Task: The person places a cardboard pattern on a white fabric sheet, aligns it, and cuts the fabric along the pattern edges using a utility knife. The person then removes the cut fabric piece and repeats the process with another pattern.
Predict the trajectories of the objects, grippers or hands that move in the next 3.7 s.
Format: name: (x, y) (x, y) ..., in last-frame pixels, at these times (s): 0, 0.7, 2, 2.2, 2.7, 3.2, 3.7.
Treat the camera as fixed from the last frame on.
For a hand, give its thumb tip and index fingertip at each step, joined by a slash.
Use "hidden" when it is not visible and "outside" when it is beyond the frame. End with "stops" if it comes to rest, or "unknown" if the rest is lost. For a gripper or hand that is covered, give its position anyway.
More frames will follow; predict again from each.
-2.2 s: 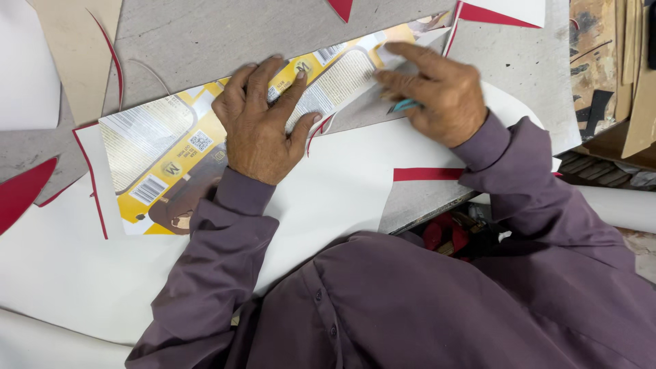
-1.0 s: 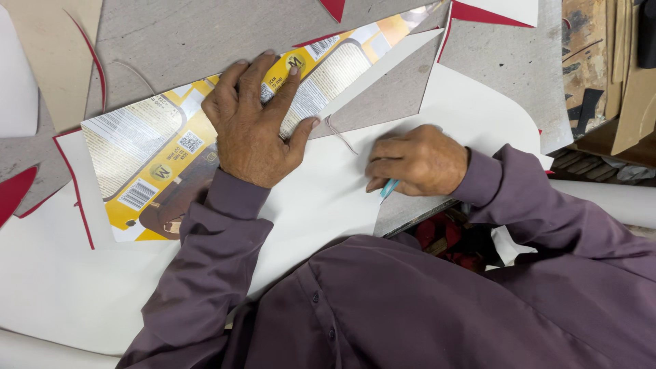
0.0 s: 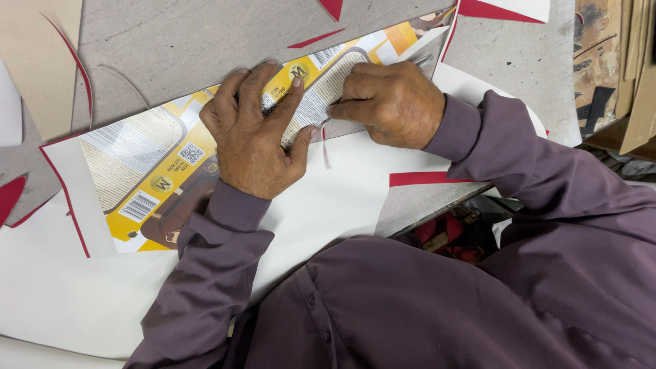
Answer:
teal utility knife: hidden hidden (507, 66) (523, 86) (581, 115) (374, 82) (348, 85)
yellow printed cardboard pattern: (213, 145) (197, 131) (109, 121) (109, 121) (109, 121) (109, 121) (153, 97)
tapered white fabric piece: (82, 197) (82, 197) (290, 173) (299, 174) (340, 253) (160, 199) (141, 183)
left hand: (310, 133)/(297, 90) (294, 112)/(278, 68) (210, 214)/(140, 192) (211, 219)/(178, 211) (243, 303)/(247, 259) (58, 227)/(28, 227) (54, 204)/(26, 206)
right hand: (351, 110)/(332, 109) (432, 84)/(418, 81) (461, 86)/(469, 76) (480, 108)/(488, 96) (516, 140)/(517, 138) (347, 102)/(355, 83) (336, 118)/(341, 76)

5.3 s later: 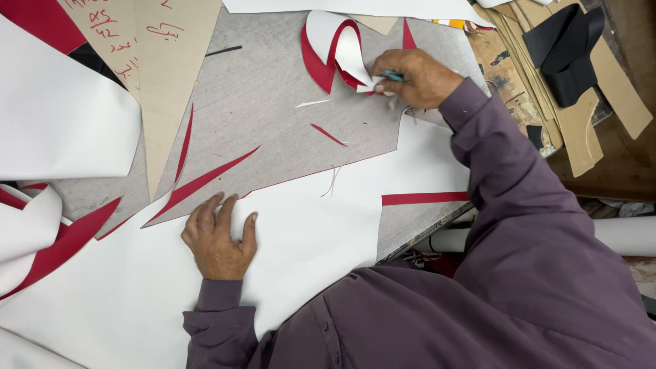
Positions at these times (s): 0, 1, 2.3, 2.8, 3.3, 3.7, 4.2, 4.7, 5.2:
teal utility knife: (394, 76) hidden (449, 62) (450, 93) (450, 121) (450, 137) (497, 123) (425, 130) (355, 138)
large white fabric sheet with red backing: (266, 256) (266, 256) (266, 256) (266, 256) (266, 256) (245, 267) (244, 263) (278, 233) (283, 235)
bunch of white and red fabric scraps: (348, 56) (439, 86) (434, 54) hidden hidden hidden hidden hidden (494, 19)
thin curled white and red fabric strip: (184, 144) (184, 144) (184, 144) (184, 144) (184, 144) (184, 144) (191, 163) (191, 147) (188, 151)
left hand: (253, 215)/(233, 199) (377, 212)/(385, 185) (410, 213)/(404, 162) (407, 206)/(396, 156) (337, 197)/(325, 166) (202, 252)/(165, 215) (174, 243)/(155, 231) (195, 205)/(168, 202) (195, 205)/(172, 194)
right hand: (378, 89)/(374, 79) (458, 88)/(441, 77) (417, 94)/(468, 24) unknown

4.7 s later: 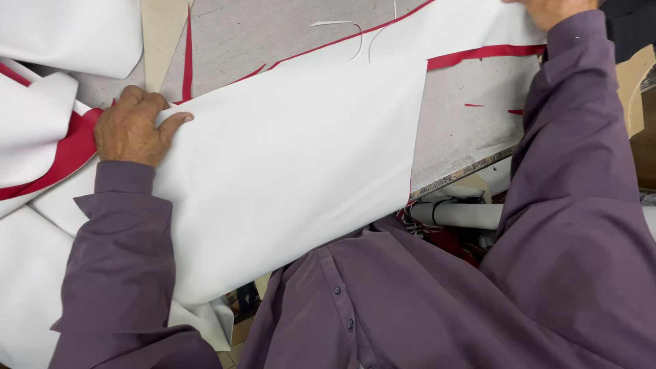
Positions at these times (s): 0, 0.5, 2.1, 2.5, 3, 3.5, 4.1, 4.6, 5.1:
teal utility knife: (453, 62) (371, 63) (402, 8) (402, 8) (402, 8) (402, 8) outside outside outside
large white fabric sheet with red backing: (277, 169) (281, 171) (292, 199) stops
beige tapered cardboard pattern with red writing: (164, 31) (164, 31) hidden (326, 10) (300, 148) (255, 148) (259, 144) stops
thin curled white and red fabric strip: (189, 56) (182, 54) (154, 34) stops
left hand: (190, 121)/(161, 114) (187, 117)/(163, 100) unknown
right hand: (504, 2)/outside (362, 72)/(363, 42) (345, 65)/(343, 40) (325, 60)/(310, 21) (346, 113)/(335, 98) (355, 80)/(357, 46) (453, 3)/outside outside outside

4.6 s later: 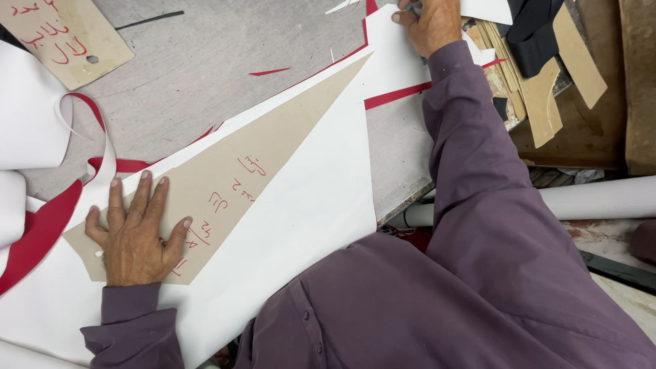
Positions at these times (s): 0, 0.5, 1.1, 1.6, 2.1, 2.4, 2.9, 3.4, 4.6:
teal utility knife: (413, 6) (420, 10) (427, 13) stops
beige tapered cardboard pattern with red writing: (226, 193) (225, 191) (238, 178) (246, 174) (244, 173) (229, 180) (228, 179) (229, 179) (245, 176)
thin curled white and red fabric strip: (99, 118) (99, 118) (99, 118) (107, 127) (85, 148) stops
left hand: (188, 222)/(162, 185) (195, 219)/(165, 180) (123, 187)/(79, 156) (128, 163)/(111, 142) outside (124, 248)/(70, 225) (133, 228)/(97, 198) (131, 222)/(101, 196) (172, 230)/(125, 202)
right hand: (392, 11)/(401, 2) (386, 32)/(387, 21) (341, 106)/(357, 76) (337, 102)/(356, 76) (345, 107)/(360, 78) (346, 108)/(361, 79) (343, 103)/(358, 74) (340, 89)/(359, 66) (354, 88)/(371, 69)

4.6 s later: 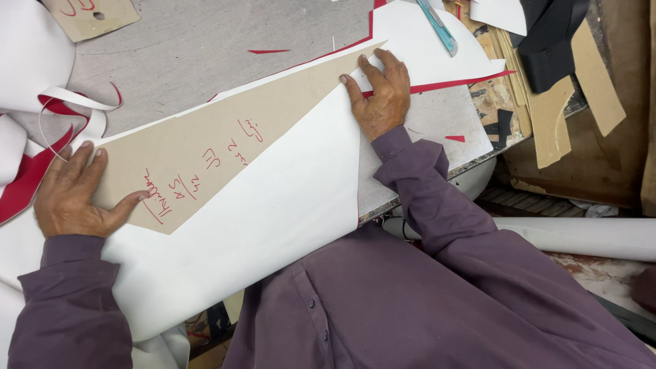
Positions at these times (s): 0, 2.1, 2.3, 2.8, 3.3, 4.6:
teal utility knife: (437, 23) hidden (49, 103) (156, 48) (257, 134) (110, 171)
large white fabric sheet with red backing: (241, 231) hidden (89, 247) (222, 245) stops
beige tapered cardboard pattern with red writing: (220, 152) (171, 150) (163, 152) (168, 151) (184, 154) (169, 154)
left hand: (143, 195)/(98, 159) (167, 191)/(114, 154) (159, 190)/(109, 155) (164, 197)/(111, 156) (171, 202)/(114, 157) (171, 188)/(121, 156)

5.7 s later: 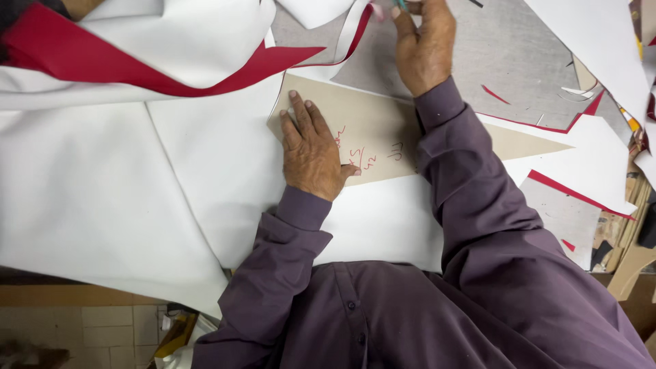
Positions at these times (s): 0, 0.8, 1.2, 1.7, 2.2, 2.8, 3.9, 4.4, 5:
teal utility knife: (401, 5) (368, 98) (444, 116) (374, 71) (374, 66) hidden hidden (520, 187) (478, 142)
beige tapered cardboard pattern with red writing: (395, 138) (405, 131) (397, 144) (401, 146) (395, 145) (405, 128) (401, 151) (408, 155) (415, 154)
thin curled white and red fabric strip: (357, 26) (359, 35) (359, 35) (371, 43) (414, 58) (414, 58) hidden hidden hidden
left hand: (361, 172)/(307, 102) (363, 178)/(299, 95) (362, 178)/(300, 93) (360, 180)/(299, 95) (362, 178)/(300, 96) (361, 177)/(306, 88) (361, 181)/(314, 90) (363, 188)/(343, 101) (386, 190)/(376, 119)
right hand: (386, 23)/(383, 14) (333, 93)/(330, 86) (416, 104)/(407, 101) (375, 71)/(371, 61) (383, 78)/(377, 52) (309, 87)/(309, 74) unknown

